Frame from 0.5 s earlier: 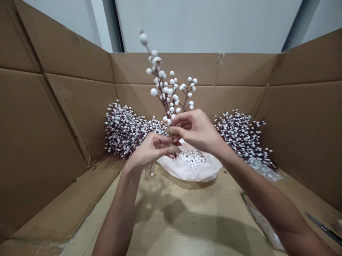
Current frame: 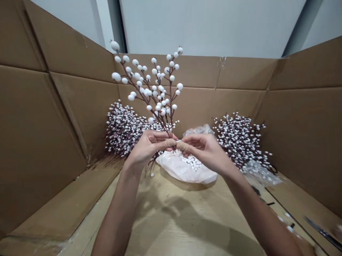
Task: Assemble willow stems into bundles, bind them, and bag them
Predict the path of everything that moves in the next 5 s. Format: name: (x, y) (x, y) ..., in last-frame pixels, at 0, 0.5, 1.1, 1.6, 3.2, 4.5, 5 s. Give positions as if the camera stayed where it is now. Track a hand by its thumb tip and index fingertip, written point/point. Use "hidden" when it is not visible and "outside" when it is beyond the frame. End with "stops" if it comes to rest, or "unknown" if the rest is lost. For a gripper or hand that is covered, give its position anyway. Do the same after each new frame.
bundle of white-berry willow stems: (156, 94) (151, 91) (151, 93) (152, 91) (108, 85) (68, 76) (70, 78)
white-berry willow stem: (138, 89) (131, 91) (132, 96) hidden hidden hidden hidden
left hand: (179, 143)/(178, 143) (178, 139)/(177, 139) (179, 135)/(178, 136) (178, 133)/(178, 136) (151, 126)/(150, 126) (124, 128)/(125, 128) (125, 128)/(124, 129)
right hand: (176, 146)/(177, 147) (169, 152)/(175, 147) (174, 148)/(175, 146) (174, 147)/(175, 145) (153, 133)/(155, 134) (153, 128)/(153, 131) (153, 125)/(154, 127)

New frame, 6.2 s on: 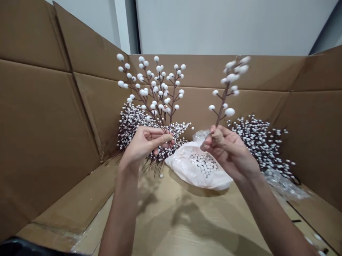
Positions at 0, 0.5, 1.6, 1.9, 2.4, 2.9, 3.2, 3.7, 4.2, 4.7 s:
bundle of white-berry willow stems: (156, 92) (188, 96) (189, 92) (185, 92) (168, 86) (163, 81) (161, 79) (168, 79) (190, 102) (209, 162)
white-berry willow stem: (226, 96) (187, 75) (171, 83) (161, 92) (140, 93) hidden hidden hidden hidden hidden
left hand: (175, 137)/(176, 139) (197, 153)/(197, 154) (201, 154)/(199, 150) (201, 156)/(198, 153) (192, 143)/(189, 144) (189, 137)/(187, 139) (186, 137)/(184, 136) (188, 137)/(185, 139) (202, 159)/(199, 164) (210, 200)/(206, 203)
right hand: (208, 136)/(209, 134) (191, 145)/(192, 144) (188, 145)/(196, 143) (184, 146)/(193, 142) (190, 148)/(190, 151) (184, 151)/(180, 155) (182, 149)/(183, 153) (180, 150)/(184, 154) (204, 152)/(197, 145) (208, 207)/(209, 198)

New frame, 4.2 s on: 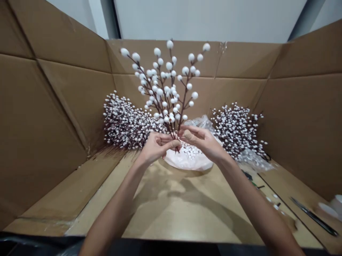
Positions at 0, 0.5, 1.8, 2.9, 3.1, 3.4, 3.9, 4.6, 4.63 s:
bundle of white-berry willow stems: (168, 89) (194, 146) (194, 151) (190, 147) (191, 147) (191, 146) (193, 150) (169, 109) (169, 105)
left hand: (183, 142)/(181, 148) (195, 179)/(192, 183) (191, 187)/(185, 192) (199, 186)/(192, 191) (199, 186)/(188, 191) (197, 185)/(186, 190) (191, 186)/(184, 191) (187, 150)/(185, 153) (187, 149)/(185, 152)
right hand: (183, 135)/(178, 130) (190, 183)/(192, 177) (187, 182)/(186, 177) (191, 169)/(196, 176) (192, 171)/(196, 177) (192, 171)/(196, 177) (192, 184)/(193, 181) (200, 141)/(192, 139) (195, 138)/(189, 136)

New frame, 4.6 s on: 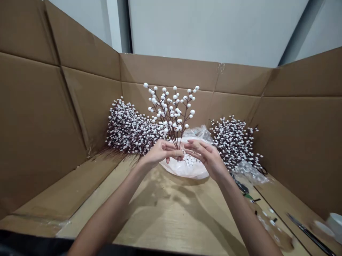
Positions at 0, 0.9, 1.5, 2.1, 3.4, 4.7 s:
bundle of white-berry willow stems: (172, 114) (166, 90) (154, 84) (130, 84) (96, 78) (152, 87)
white-berry willow stem: hidden hidden hidden hidden (160, 111) (184, 77)
left hand: (185, 154)/(183, 158) (176, 142)/(175, 144) (167, 137)/(165, 138) (156, 129)/(156, 130) (134, 122)/(134, 125) (173, 137)/(172, 141)
right hand: (194, 144)/(188, 143) (162, 128)/(167, 136) (152, 124)/(156, 129) (157, 117)/(154, 120) (150, 110)/(150, 111) (170, 107)/(176, 110)

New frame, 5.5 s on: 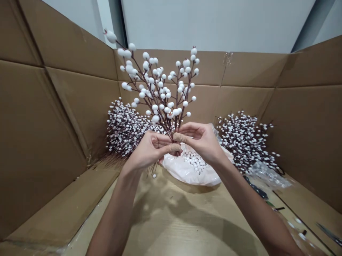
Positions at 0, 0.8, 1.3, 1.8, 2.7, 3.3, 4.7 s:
bundle of white-berry willow stems: (160, 91) (87, 76) (50, 75) (53, 75) (63, 72) (65, 74) (144, 82)
white-berry willow stem: hidden hidden hidden hidden hidden (166, 132) (177, 67)
left hand: (184, 148)/(182, 152) (144, 129)/(143, 131) (124, 125)/(123, 127) (126, 124)/(125, 126) (131, 125)/(130, 127) (131, 126)/(130, 129) (173, 142)/(172, 146)
right hand: (172, 139)/(177, 134) (151, 116)/(151, 118) (146, 133)/(147, 136) unknown

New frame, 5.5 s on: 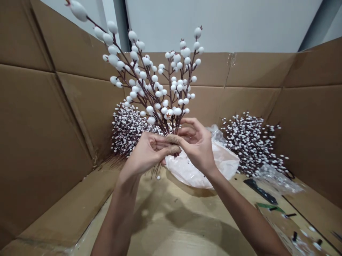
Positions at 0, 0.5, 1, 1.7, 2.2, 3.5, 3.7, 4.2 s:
bundle of white-berry willow stems: (159, 84) (124, 85) (80, 83) (81, 80) (140, 84) (156, 88) (151, 86) (157, 88)
white-berry willow stem: hidden hidden hidden (177, 115) (193, 61) (198, 61) (186, 65) (189, 82)
left hand: (183, 153)/(183, 146) (162, 132)/(159, 133) (138, 125)/(136, 125) (140, 126)/(137, 128) (167, 136)/(166, 138) (181, 146)/(179, 145) stops
right hand: (171, 135)/(179, 124) (165, 111)/(164, 113) unknown

